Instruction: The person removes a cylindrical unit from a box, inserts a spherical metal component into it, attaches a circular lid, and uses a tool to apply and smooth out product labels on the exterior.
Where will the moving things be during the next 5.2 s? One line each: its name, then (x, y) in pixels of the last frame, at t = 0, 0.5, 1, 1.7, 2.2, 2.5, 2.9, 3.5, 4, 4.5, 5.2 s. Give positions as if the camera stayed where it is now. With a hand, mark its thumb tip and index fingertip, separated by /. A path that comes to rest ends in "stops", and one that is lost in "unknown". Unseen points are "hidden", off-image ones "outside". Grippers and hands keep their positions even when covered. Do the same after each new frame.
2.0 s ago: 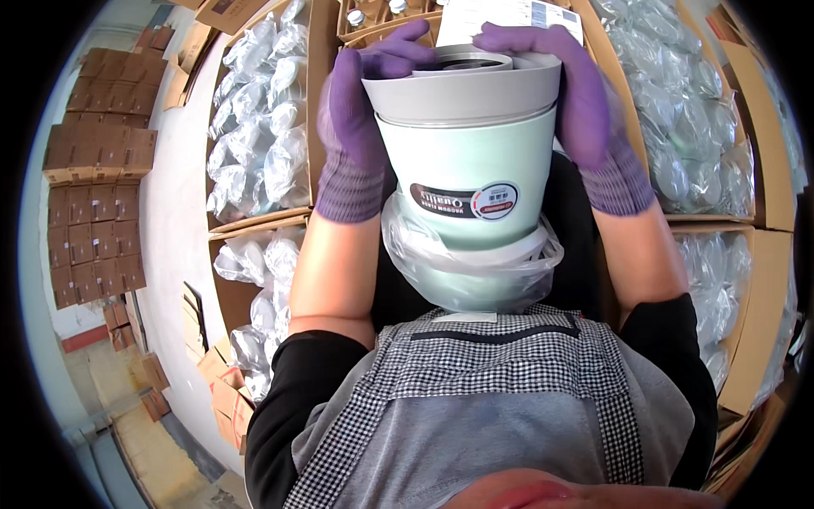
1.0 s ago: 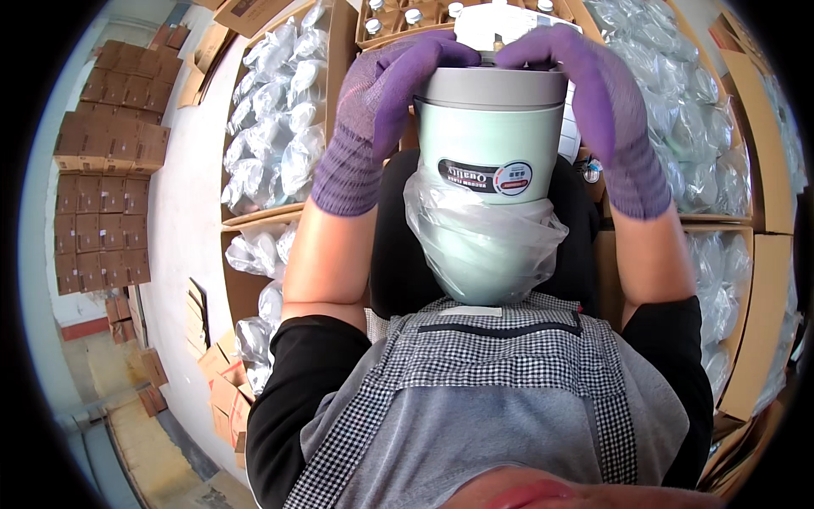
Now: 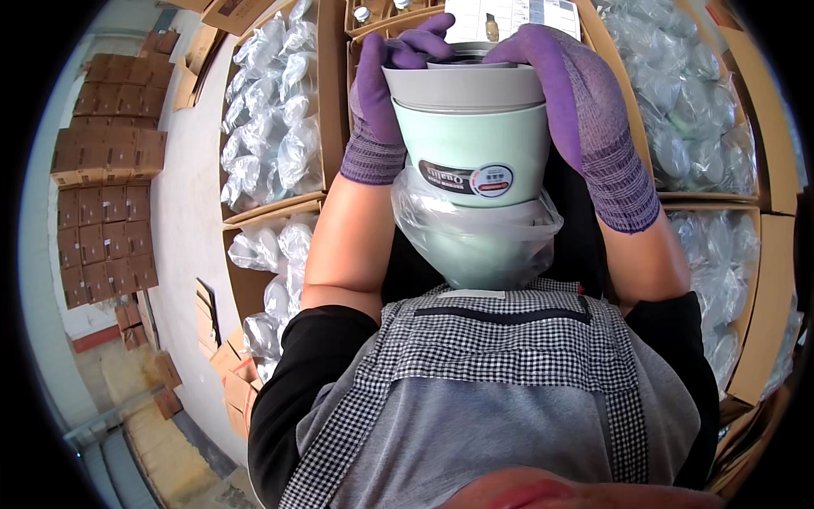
mint green vacuum flask: (474, 168) (491, 175) (477, 165) (484, 164) (489, 169) (502, 172) (494, 171) (502, 173) (476, 146) (501, 156) (485, 148)
clear plastic bag: (478, 238) (491, 242) (481, 234) (478, 238) (480, 245) (482, 251) (483, 249) (501, 256) (483, 228) (491, 240) (484, 232)
black oval quality sticker: (466, 179) (498, 177) (467, 165) (497, 161) (500, 169) (508, 172) (493, 176) (485, 159) (477, 143) (534, 154) (489, 171)
left hand: (365, 38)/(433, 63) (520, 135)/(485, 69) (390, 48)/(430, 64) (480, 120)/(438, 60) (504, 126)/(483, 60) (508, 110)/(494, 77) (415, 68)/(450, 67) (533, 113)/(518, 50) (373, 42)/(435, 33) (554, 68)/(541, 54) (362, 22)/(446, 27)
right hand: (531, 44)/(502, 52) (544, 47)/(512, 59) (531, 41)/(505, 55) (528, 48)/(504, 56) (521, 39)/(476, 59) (542, 32)/(491, 54) (558, 54)/(531, 60) (525, 23)/(501, 47) (536, 10)/(489, 26) (531, 23)/(487, 29) (561, 24)/(513, 17)

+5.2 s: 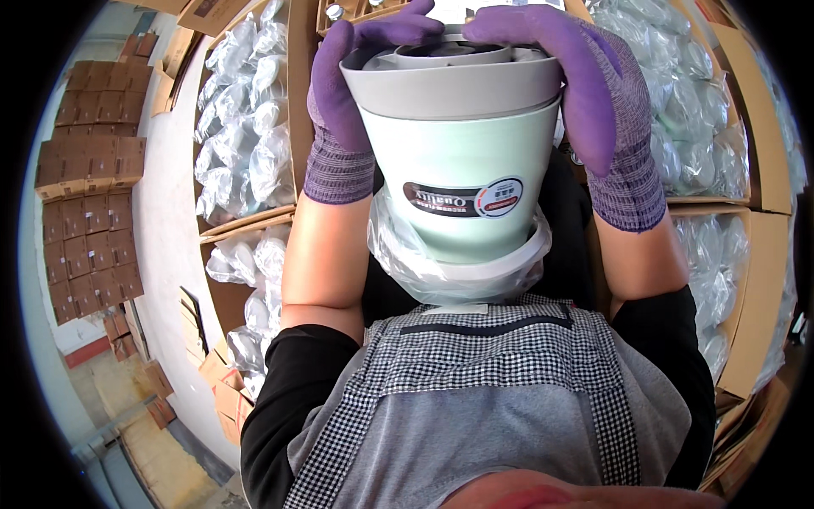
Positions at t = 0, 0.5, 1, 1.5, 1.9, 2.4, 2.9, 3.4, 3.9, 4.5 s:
mint green vacuum flask: (458, 172) (483, 187) (473, 165) (457, 174) (448, 190) (448, 193) (463, 190) (461, 182) (464, 181) (478, 189)
clear plastic bag: (458, 267) (483, 279) (468, 268) (461, 256) (450, 270) (450, 264) (459, 264) (461, 258) (465, 257) (468, 275)
black oval quality sticker: (463, 199) (471, 195) (479, 191) (465, 170) (439, 205) (443, 206) (484, 186) (449, 170) (480, 185) (518, 169)
left hand: (319, 29)/(414, 29) (581, 97)/(530, 65) (366, 18)/(425, 29) (346, 27)/(405, 51) (366, 67)/(419, 57) (334, 55)/(397, 93) (490, 182)/(449, 65) (409, 65)/(433, 70) (382, 73)/(425, 59) (530, 113)/(512, 52)
right hand: (551, 26)/(492, 17) (459, 56)/(397, 38) (549, 46)/(514, 27) (499, 40)/(459, 20) (535, 39)/(484, 63) (510, 56)/(477, 79) (515, 47)/(487, 60) (496, 39)/(464, 53) (474, 50)/(473, 46) (501, 18)/(469, 33)

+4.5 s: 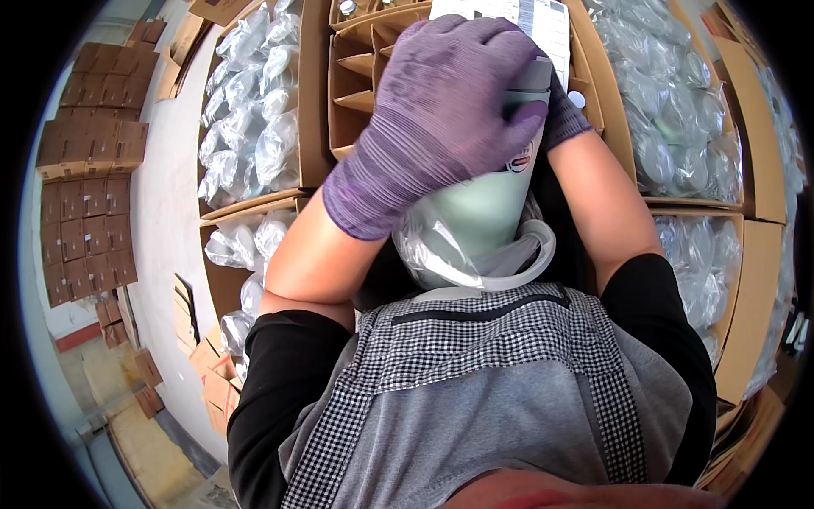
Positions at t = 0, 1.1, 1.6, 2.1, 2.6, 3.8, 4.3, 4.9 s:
mint green vacuum flask: (481, 176) (453, 163) (451, 168) (462, 172) (460, 170) (510, 173) (558, 247) (544, 209)
clear plastic bag: (468, 257) (454, 264) (454, 253) (450, 239) (447, 230) (447, 223) (495, 256) (480, 240)
black oval quality sticker: (519, 158) (458, 174) (450, 175) (461, 186) (464, 184) (522, 217) hidden hidden
blue and white barcode sticker: hidden hidden hidden hidden hidden hidden (620, 166) (568, 129)
left hand: (532, 104)/(518, 49) (359, 30)/(401, 66) (333, 38)/(407, 70) (401, 68)/(444, 76) (472, 154)/(452, 87) (448, 81)/(475, 55) (509, 174)/(493, 170) (475, 160)/(474, 156)
right hand: (509, 20)/(478, 32) (507, 58)/(480, 55) (500, 59)/(485, 57) (532, 70)/(510, 69) (504, 50)/(482, 61) (597, 110)/(578, 112) (680, 251)/(687, 211) (646, 162)/(638, 151)

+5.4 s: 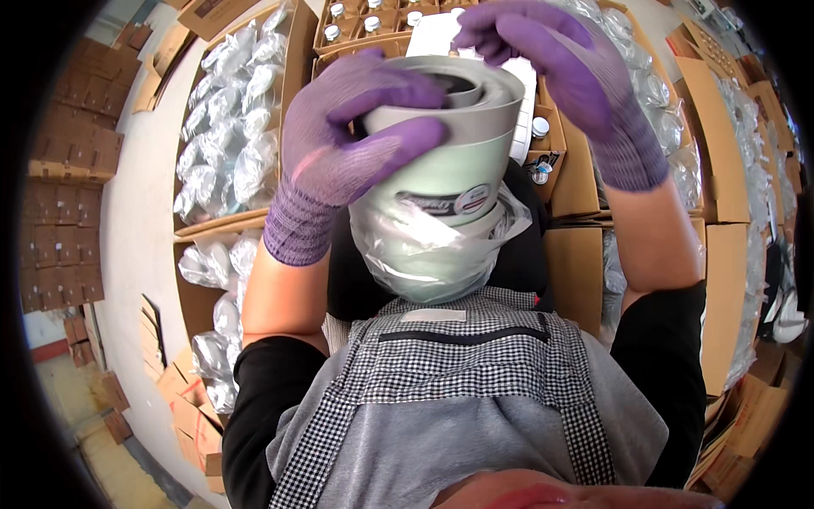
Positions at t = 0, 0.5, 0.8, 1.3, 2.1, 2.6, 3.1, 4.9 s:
mint green vacuum flask: (435, 178) (435, 182) (422, 180) (436, 186) (402, 183) (394, 184) (407, 180) (446, 204)
clear plastic bag: (435, 252) (445, 252) (434, 249) (439, 257) (418, 258) (417, 254) (421, 254) (451, 270)
black oval quality sticker: (445, 204) (451, 178) (427, 174) (440, 175) (587, 184) (568, 179) (553, 176) hidden
small scraper blade: (464, 54) (485, 47) (502, 41) (501, 165) (592, 159) hidden hidden (555, 105)
left hand: (420, 131)/(422, 94) (371, 67)/(413, 96) (372, 74)/(396, 83) (367, 57)/(396, 62) (332, 70)/(366, 74) (322, 70)/(362, 78) (341, 74)/(379, 77) (498, 131)/(456, 95)
right hand: (503, 26)/(470, 25) (456, 55)/(468, 53) (495, 55)/(479, 51) (500, 176)/(503, 174) (595, 178)/(575, 190) (537, 195)/(529, 205) (564, 158)/(557, 161) (546, 100)/(528, 98)

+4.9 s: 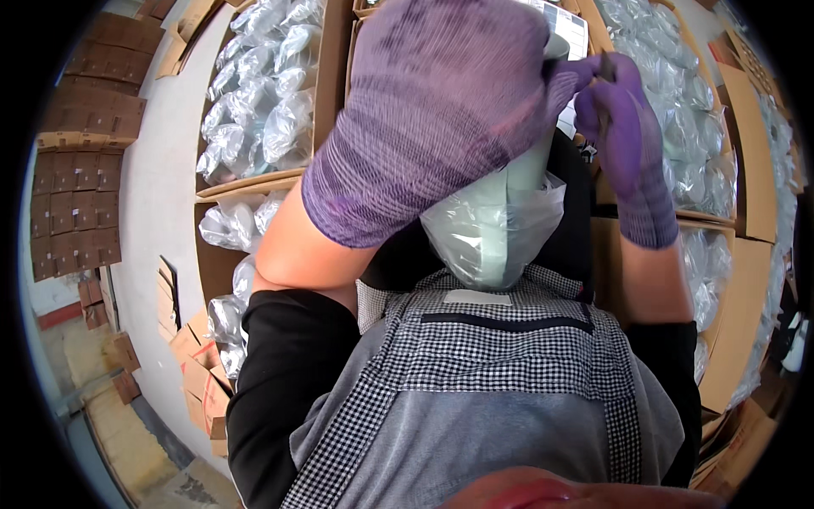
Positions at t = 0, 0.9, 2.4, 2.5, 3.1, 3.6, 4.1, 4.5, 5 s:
mint green vacuum flask: (490, 165) (461, 164) (480, 129) (475, 129) (491, 89) stops
clear plastic bag: (492, 232) (470, 235) (492, 213) (485, 210) (499, 188) stops
small scraper blade: (605, 79) (589, 161) hidden hidden hidden outside outside stops
blue and white barcode sticker: hidden (484, 147) (588, 149) (582, 150) hidden hidden hidden hidden hidden
white label backing sheet: (557, 45) (557, 45) (557, 45) (557, 45) (516, 52) outside outside outside (517, 3)
left hand: (562, 90)/(519, 53) (506, 118)/(497, 44) (421, 72)/(433, 37) (420, 73)/(431, 36) (471, 48)/(468, 31) outside outside outside outside
right hand: (598, 72)/(578, 69) (550, 154)/(565, 142) (585, 148)/(578, 161) (584, 156)/(577, 169) (578, 21)/(579, 27) outside outside outside outside

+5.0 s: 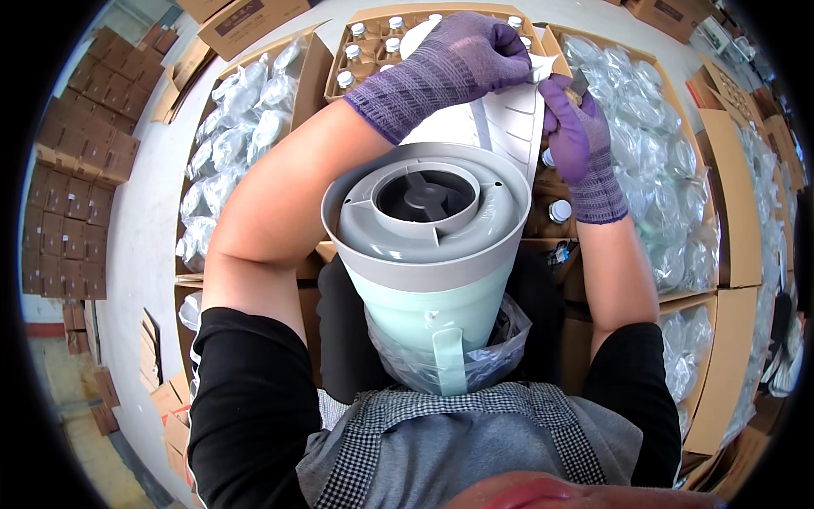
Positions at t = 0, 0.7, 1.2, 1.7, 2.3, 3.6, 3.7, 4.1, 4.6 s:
mint green vacuum flask: (430, 280) (430, 280) (439, 305) (434, 293) (431, 285) (474, 364) (485, 384) (446, 455) (551, 384)
clear plastic bag: (445, 356) (445, 356) (449, 364) (444, 354) (445, 349) (470, 375) (498, 376) (490, 427) (558, 369)
small scraper blade: (577, 89) (627, 57) (569, 283) (528, 240) (544, 222) hidden hidden hidden (433, 298)
white label backing sheet: (483, 117) (507, 142) stops
gray and white barcode label: (539, 76) (566, 101) (459, 310) (446, 253) (433, 252) (480, 441) hidden hidden hidden
left hand: (525, 69)/(513, 61) (497, 96)/(529, 66) (408, 319)/(396, 306) (426, 268)/(406, 254) (390, 246)/(383, 217) (460, 464)/(479, 399) (431, 493)/(470, 448) outside (425, 421)/(411, 408)
right hand: (543, 84)/(536, 85) (611, 84)/(576, 68) (498, 272)/(505, 261) (477, 235)/(490, 223) (501, 214)/(518, 205) (529, 441)/(530, 433) (537, 460)/(550, 447) outside (702, 446)/(710, 396)

